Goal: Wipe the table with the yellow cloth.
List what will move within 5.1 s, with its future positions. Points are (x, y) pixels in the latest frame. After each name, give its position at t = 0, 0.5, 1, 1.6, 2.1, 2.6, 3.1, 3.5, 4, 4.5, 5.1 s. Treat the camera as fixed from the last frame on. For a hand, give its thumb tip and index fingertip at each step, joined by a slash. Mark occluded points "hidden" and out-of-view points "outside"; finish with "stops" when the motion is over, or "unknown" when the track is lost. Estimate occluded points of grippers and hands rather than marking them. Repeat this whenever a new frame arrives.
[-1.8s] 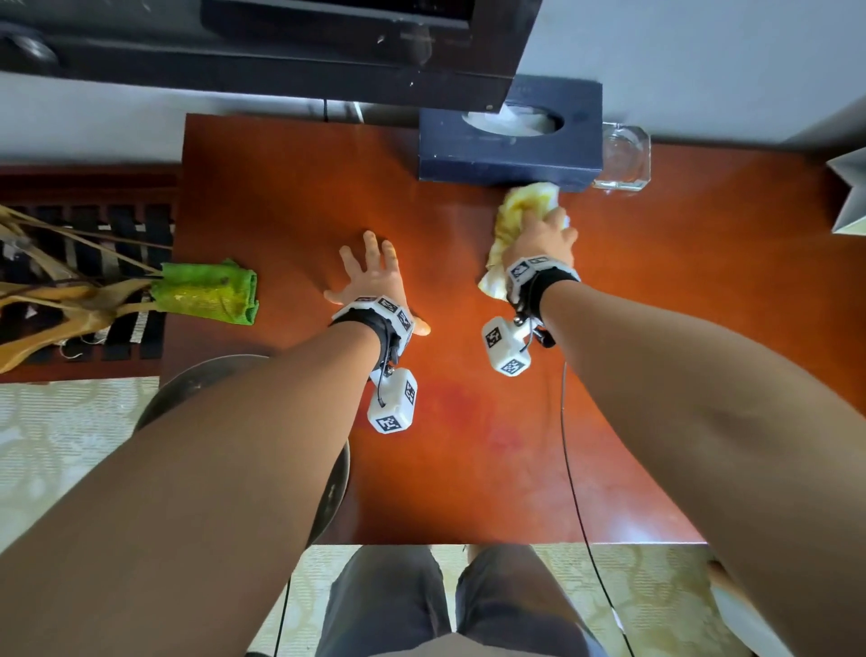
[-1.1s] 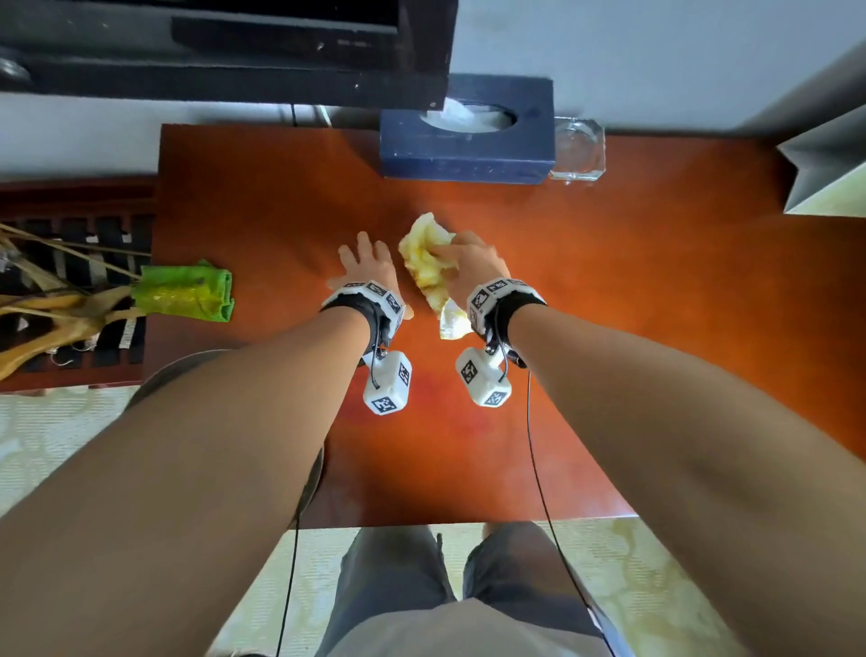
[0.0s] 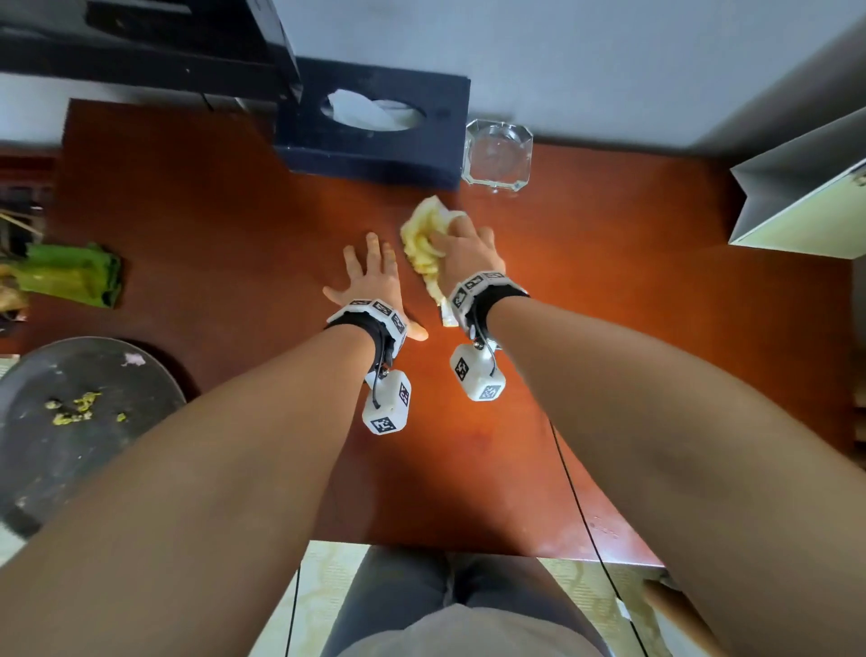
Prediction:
yellow cloth: (433, 247) (533, 232) (518, 240) (635, 289) (678, 287) (530, 249) (693, 234) (552, 244) (608, 291) (638, 297) (805, 301)
left hand: (424, 341)/(385, 249) (428, 342)/(386, 246) (427, 341)/(387, 245) (500, 315)/(478, 230) (516, 316)/(493, 223) (516, 316)/(494, 223) (517, 315)/(494, 224) (518, 316)/(496, 224) (563, 319)/(554, 239) (616, 349)/(602, 255) (614, 346)/(602, 254)
right hand: (456, 264)/(433, 241) (547, 258)/(538, 228) (537, 265)/(519, 239) (649, 307)/(639, 273) (678, 313)/(688, 283) (553, 265)/(526, 239) (691, 264)/(699, 229) (582, 272)/(550, 237) (635, 312)/(611, 277) (666, 325)/(645, 285) (791, 329)/(813, 296)

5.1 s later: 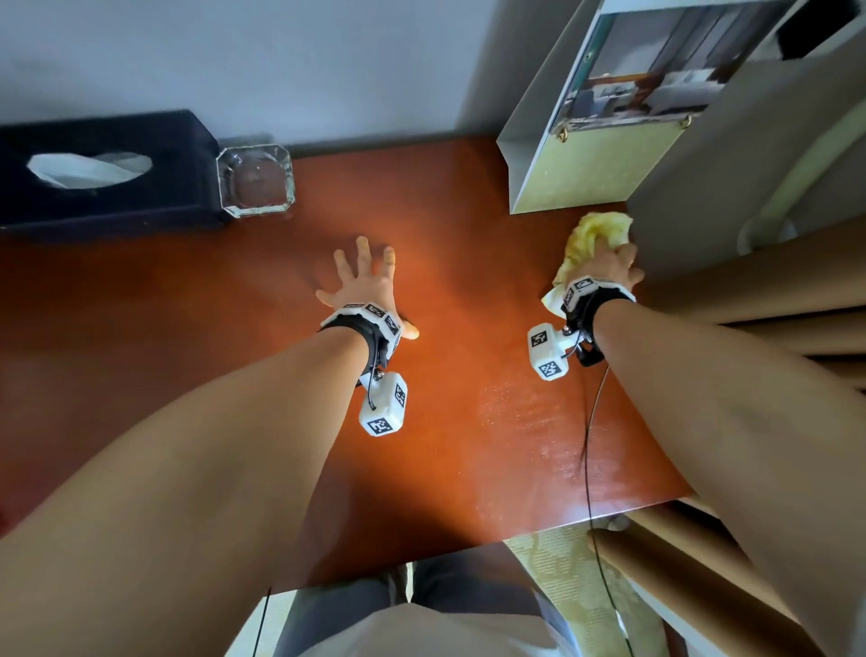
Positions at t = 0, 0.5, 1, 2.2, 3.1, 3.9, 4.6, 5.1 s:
yellow cloth: (587, 251) (476, 267) (620, 262) (682, 450) (579, 312) (577, 309) (647, 441) (582, 454)
left hand: (416, 341)/(389, 253) (419, 340)/(391, 250) (419, 341)/(391, 252) (494, 354)/(501, 285) (507, 355)/(514, 281) (507, 354)/(514, 281) (459, 417)/(471, 326) (444, 432)/(467, 335)
right hand: (581, 281)/(595, 244) (505, 285)/(476, 254) (602, 290)/(628, 255) (648, 450)/(684, 457) (583, 345)/(579, 304) (596, 345)/(574, 300) (650, 474)/(661, 433) (590, 487)/(588, 442)

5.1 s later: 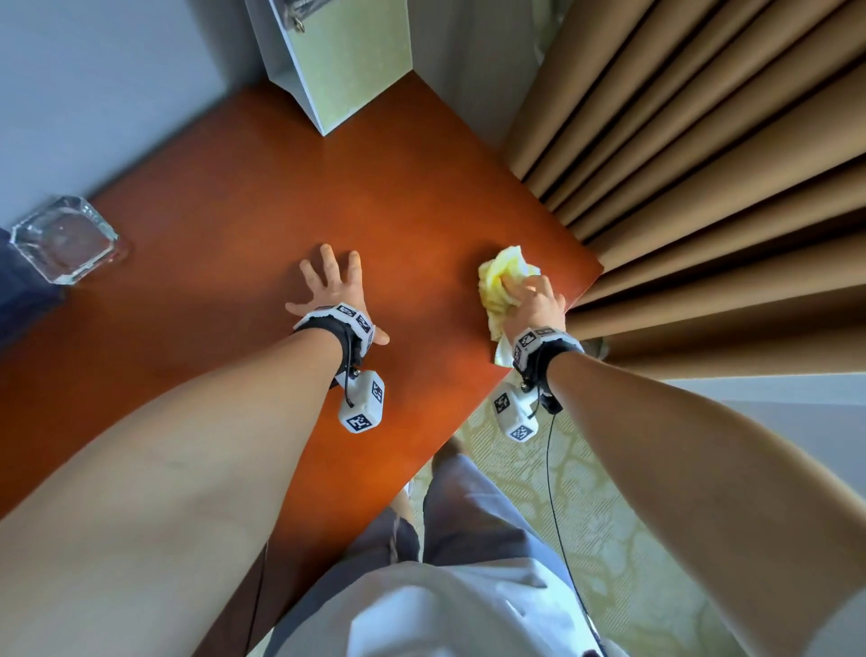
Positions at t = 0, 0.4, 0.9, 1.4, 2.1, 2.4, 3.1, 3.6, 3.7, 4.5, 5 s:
yellow cloth: (503, 291) (406, 290) (542, 267) (390, 275) (422, 252) (346, 294) (426, 297) (385, 365) (355, 413) (358, 434) (254, 548)
left hand: (385, 347)/(352, 258) (385, 346)/(352, 257) (387, 343)/(353, 256) (390, 344)/(351, 257) (346, 420)/(259, 375) (350, 424)/(263, 382) (361, 437)/(277, 392) (349, 451)/(280, 400) (330, 478)/(279, 427) (266, 576)/(154, 554) (265, 583)/(155, 554)
right hand: (523, 311)/(502, 280) (429, 309)/(402, 281) (552, 295)/(539, 259) (422, 298)/(383, 276) (448, 266)/(418, 245) (390, 297)/(342, 297) (460, 309)/(417, 291) (424, 365)/(380, 357) (389, 416)/(351, 410) (379, 439)/(355, 418) (269, 554)/(235, 539)

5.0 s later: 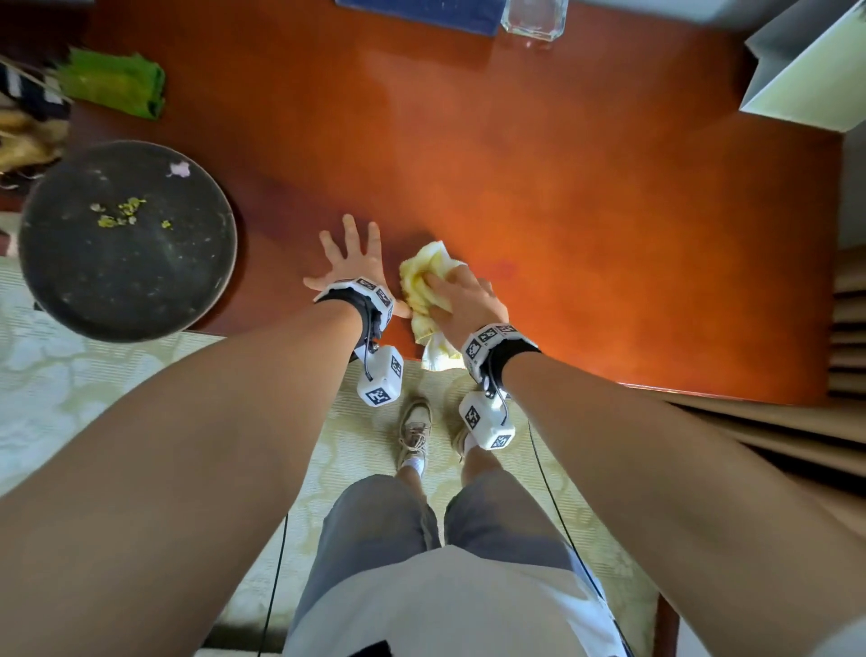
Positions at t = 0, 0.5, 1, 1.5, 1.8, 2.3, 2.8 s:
yellow cloth: (430, 294) (516, 244) (396, 264) (472, 182) (470, 160) (342, 54) outside
left hand: (412, 321)/(374, 230) (404, 317)/(369, 230) (395, 309)/(351, 222) (362, 260)/(308, 183) (359, 243)/(307, 179) outside/(298, 64) outside
right hand: (435, 307)/(425, 276) (522, 270)/(513, 231) (433, 269)/(390, 255) (503, 206)/(472, 169) (498, 172)/(474, 143) (352, 43)/(316, 7) outside

